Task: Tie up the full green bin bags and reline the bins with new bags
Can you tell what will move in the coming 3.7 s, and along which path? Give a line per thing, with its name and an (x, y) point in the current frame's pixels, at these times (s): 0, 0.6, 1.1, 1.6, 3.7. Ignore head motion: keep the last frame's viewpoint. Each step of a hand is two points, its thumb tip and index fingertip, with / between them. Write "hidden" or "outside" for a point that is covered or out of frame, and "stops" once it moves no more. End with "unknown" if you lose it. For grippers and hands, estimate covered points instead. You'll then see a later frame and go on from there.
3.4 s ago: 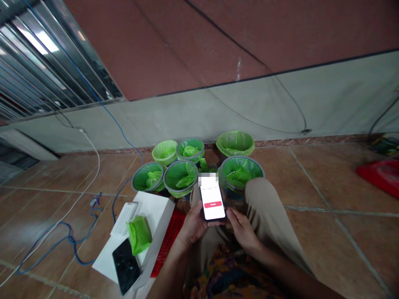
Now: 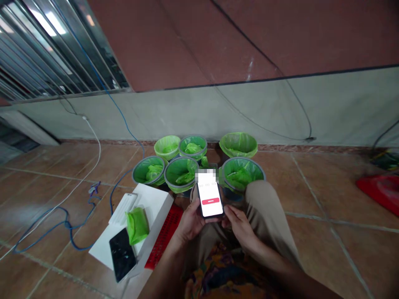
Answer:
smartphone with lit white screen: (209, 194) (162, 195) (160, 198) (163, 203) hidden
left hand: (199, 198)/(210, 195) (156, 201)/(166, 194) (155, 205)/(163, 199) (161, 207)/(165, 202) (224, 174)/(223, 175)
right hand: (224, 205)/(221, 216) (174, 201)/(176, 205) (173, 202)/(173, 205) (175, 204)/(174, 206) (265, 177)/(263, 177)

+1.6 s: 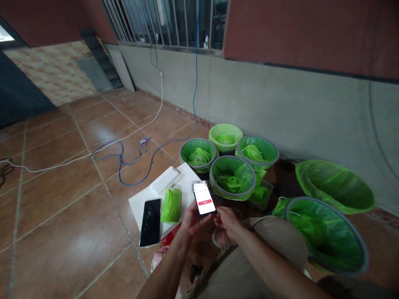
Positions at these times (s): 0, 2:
grey bin rim ring: (326, 234) (323, 227)
left hand: (201, 202)/(205, 198) (290, 209)/(285, 208)
right hand: (215, 208)/(213, 209) (362, 257)/(355, 253)

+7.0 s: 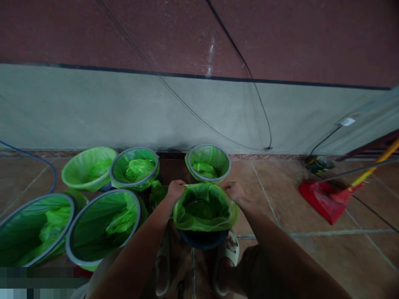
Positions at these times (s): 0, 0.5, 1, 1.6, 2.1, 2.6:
green drawstring bin bag: (204, 208) (207, 210) (205, 213) (214, 204) (213, 207) (219, 205)
left hand: (183, 189)/(187, 187) (173, 183)/(175, 180) (181, 211)/(179, 205) (182, 188)/(173, 187) (197, 208)/(197, 209) unknown
right hand: (225, 191)/(222, 191) (236, 197)/(235, 196) (212, 192)/(209, 190) (237, 189)/(232, 187) (230, 193)/(229, 199) (241, 193)/(235, 190)

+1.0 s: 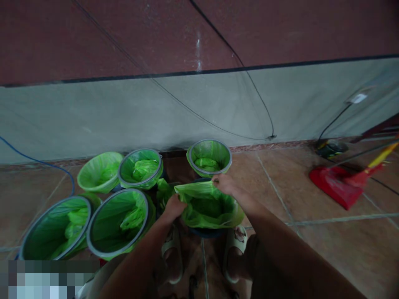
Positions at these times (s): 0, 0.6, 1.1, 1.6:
green drawstring bin bag: (208, 205) (215, 195) (215, 198) (217, 194)
left hand: (185, 205)/(183, 199) (183, 183)/(175, 182) (200, 201)/(200, 202) unknown
right hand: (214, 184)/(211, 183) (237, 179)/(232, 178) (230, 184)/(229, 189) (237, 181)/(232, 179)

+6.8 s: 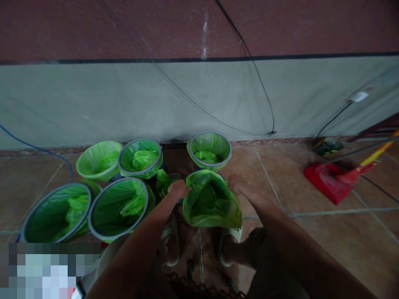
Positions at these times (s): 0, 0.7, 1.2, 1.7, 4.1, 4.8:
green drawstring bin bag: (211, 199) (211, 198) (213, 199) (215, 197) (217, 193) (212, 200)
left hand: (190, 189)/(185, 191) (185, 186)/(181, 182) (190, 190)/(180, 183) (187, 195)/(187, 197) unknown

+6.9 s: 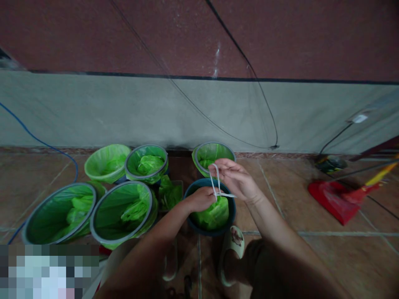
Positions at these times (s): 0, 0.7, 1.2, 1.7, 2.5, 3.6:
left hand: (217, 197)/(225, 200) (221, 199)/(216, 206) (211, 182)/(211, 193) unknown
right hand: (225, 172)/(218, 163) (226, 164)/(222, 157) (218, 168)/(221, 167) (207, 193)/(214, 199) (204, 191)/(202, 190) (213, 183)/(216, 191)

